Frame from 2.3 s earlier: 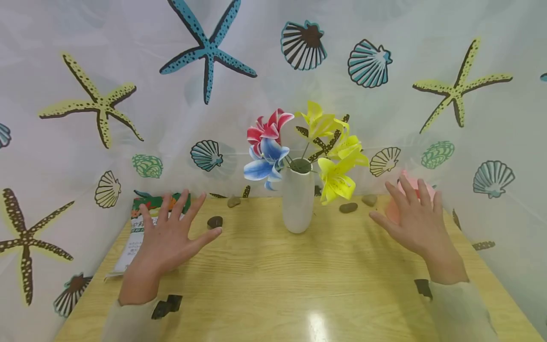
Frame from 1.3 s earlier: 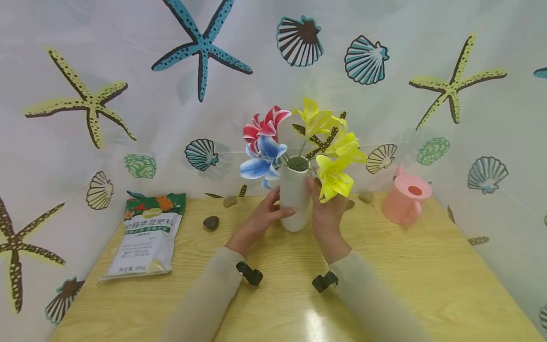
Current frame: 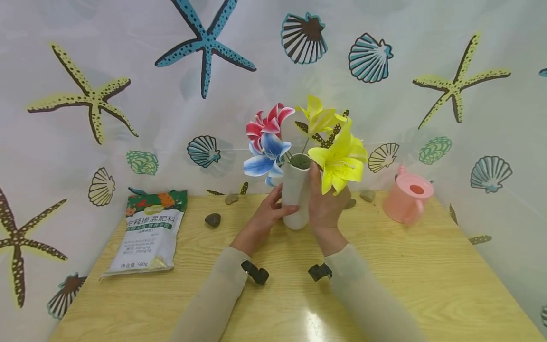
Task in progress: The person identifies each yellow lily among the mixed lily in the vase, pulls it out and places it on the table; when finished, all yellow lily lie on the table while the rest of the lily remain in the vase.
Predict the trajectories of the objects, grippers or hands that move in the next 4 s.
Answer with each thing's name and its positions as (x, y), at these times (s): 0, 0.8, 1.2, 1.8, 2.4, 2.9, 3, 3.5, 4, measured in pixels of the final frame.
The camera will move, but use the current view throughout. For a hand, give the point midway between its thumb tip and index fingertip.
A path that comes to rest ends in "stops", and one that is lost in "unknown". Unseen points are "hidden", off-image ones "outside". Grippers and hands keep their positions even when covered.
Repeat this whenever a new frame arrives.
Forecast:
yellow lily: (336, 164) (386, 149) (384, 174) (348, 211) (337, 214) stops
right hand: (311, 162) (349, 173) (360, 195) (336, 226) (330, 230) (333, 217) (334, 207) (316, 178) (305, 161)

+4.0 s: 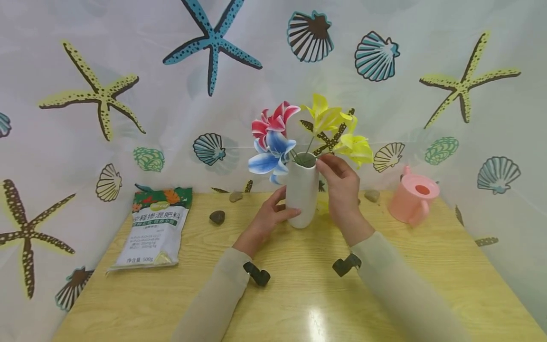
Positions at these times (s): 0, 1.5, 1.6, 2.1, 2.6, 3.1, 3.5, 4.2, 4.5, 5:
yellow lily: (354, 149) (354, 141) (355, 137) (382, 119) (385, 138) (385, 189) (379, 205) (373, 209) stops
right hand: (309, 160) (312, 152) (313, 151) (335, 138) (355, 163) (371, 209) (369, 225) (363, 227) (367, 220) (334, 179)

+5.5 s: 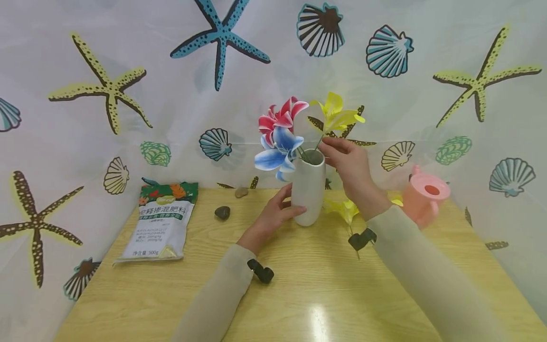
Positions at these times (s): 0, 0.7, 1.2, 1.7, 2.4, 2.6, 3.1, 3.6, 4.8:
yellow lily: (335, 117) (338, 114) (364, 90) (402, 116) (432, 177) (424, 190) (411, 206) (401, 210) (405, 213)
right hand: (311, 145) (310, 138) (329, 119) (368, 142) (406, 197) (403, 209) (395, 224) (386, 226) (388, 230)

